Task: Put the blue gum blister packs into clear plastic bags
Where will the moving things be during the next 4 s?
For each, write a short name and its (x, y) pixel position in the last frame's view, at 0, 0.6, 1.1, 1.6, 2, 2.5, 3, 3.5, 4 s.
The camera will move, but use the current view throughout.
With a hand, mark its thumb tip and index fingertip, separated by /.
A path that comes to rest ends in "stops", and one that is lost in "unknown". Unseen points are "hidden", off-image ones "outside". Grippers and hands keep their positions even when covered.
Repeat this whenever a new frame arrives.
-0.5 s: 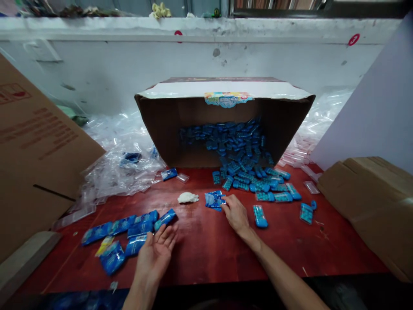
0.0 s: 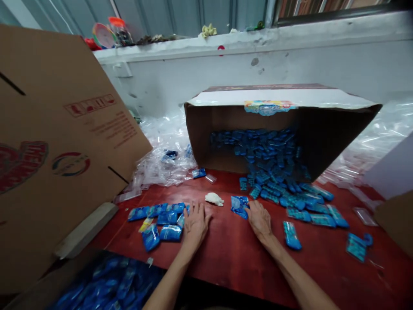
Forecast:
blue printed plastic bag: (240, 208) (239, 210) (247, 219) (251, 222) (257, 225) (251, 228) (246, 225) (247, 228) (251, 226)
blue gum blister pack: (292, 235) (292, 235) (292, 235) (292, 235) (295, 227) (279, 232) (273, 231) (269, 235) (251, 232)
left hand: (210, 213)/(207, 204) (243, 215)/(244, 215) (246, 221)/(245, 223) (250, 221)/(247, 223) (247, 225)/(246, 227) (243, 229)/(242, 232) (239, 229)/(239, 232) (239, 229)/(240, 232) (243, 229)/(246, 230)
right hand: (247, 207)/(246, 208) (246, 216)/(244, 215) (245, 219)/(243, 223) (251, 220)/(250, 228) (281, 222)/(284, 216) (280, 223)/(280, 223) (280, 221)/(275, 220) (274, 227)/(274, 217) (260, 233)/(258, 217)

